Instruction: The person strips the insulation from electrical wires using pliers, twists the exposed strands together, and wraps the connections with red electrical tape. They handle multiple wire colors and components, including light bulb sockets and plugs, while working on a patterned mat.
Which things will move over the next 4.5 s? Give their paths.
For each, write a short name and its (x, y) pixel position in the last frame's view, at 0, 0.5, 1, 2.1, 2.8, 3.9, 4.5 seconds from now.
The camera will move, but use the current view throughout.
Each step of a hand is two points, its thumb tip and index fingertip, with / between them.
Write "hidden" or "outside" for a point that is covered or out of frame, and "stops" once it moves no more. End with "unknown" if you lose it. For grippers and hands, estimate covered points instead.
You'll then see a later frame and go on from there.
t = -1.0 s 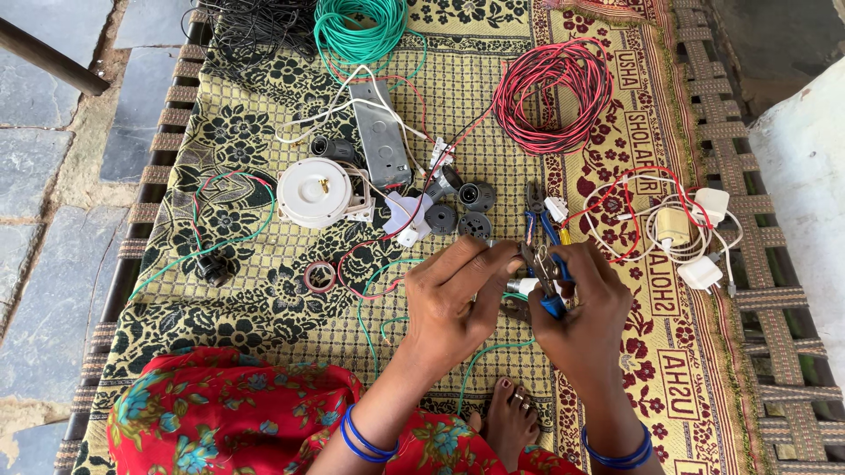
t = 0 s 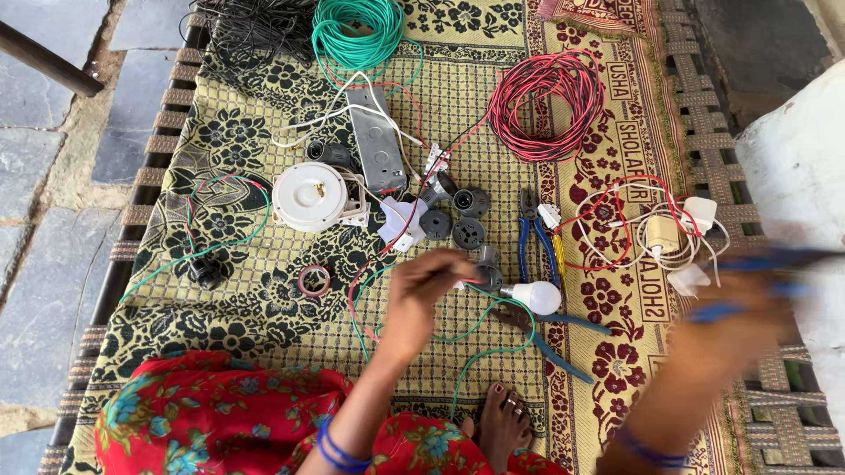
blue-handled wire stripper pliers: (759, 277) (548, 296) (541, 301) (782, 283) (529, 296) (525, 302) (539, 297)
red and black twisted wire: (449, 272) (474, 259) (495, 268) (424, 248) (468, 265) (482, 279) (489, 276)
left hand: (469, 269)/(483, 272) (480, 264)/(482, 251) (495, 275)/(501, 257) (425, 259)/(432, 248) (474, 268)/(473, 255) (487, 283)/(483, 270) (495, 284)/(490, 268)
right hand: (684, 288)/(741, 246) (544, 316)/(551, 254) (533, 315)/(541, 251) (770, 306)/(779, 250) (522, 313)/(534, 259) (517, 317)/(522, 268) (533, 298)/(544, 271)

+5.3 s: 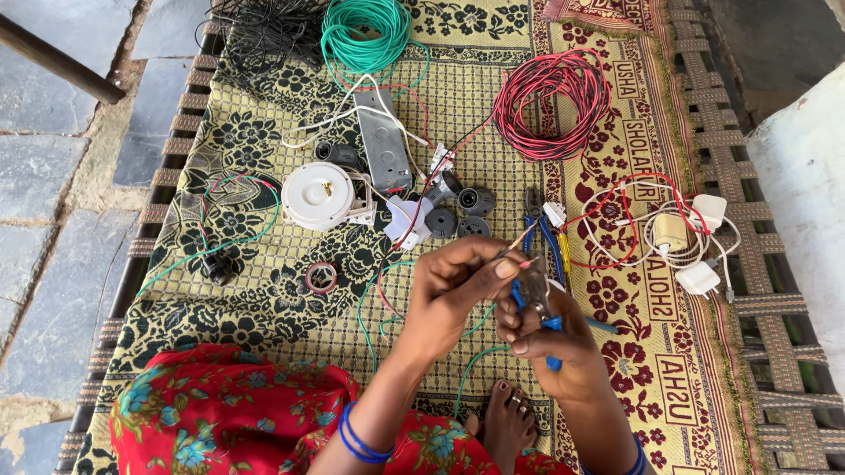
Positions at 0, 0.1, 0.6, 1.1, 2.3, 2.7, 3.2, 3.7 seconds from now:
blue-handled wire stripper pliers: (537, 302) (544, 301) (625, 289) (541, 291) (552, 291) (549, 299) (554, 296) (548, 305)
red and black twisted wire: (504, 260) (511, 258) (479, 250) (502, 261) (508, 268) (508, 267) (516, 268) (515, 267)
left hand: (506, 269)/(517, 264) (513, 268)/(523, 264) (478, 260)/(492, 248) (499, 270)/(507, 251) (509, 275)/(521, 262) (505, 272)/(519, 262) (513, 273)/(518, 256) (519, 277)/(533, 279)
right hand: (525, 352)/(510, 297) (531, 353)/(515, 294) (585, 322)/(608, 266) (535, 308)/(547, 250) (545, 301)/(554, 280) (533, 341)/(519, 293) (537, 308)/(555, 264) (527, 349)/(518, 292)

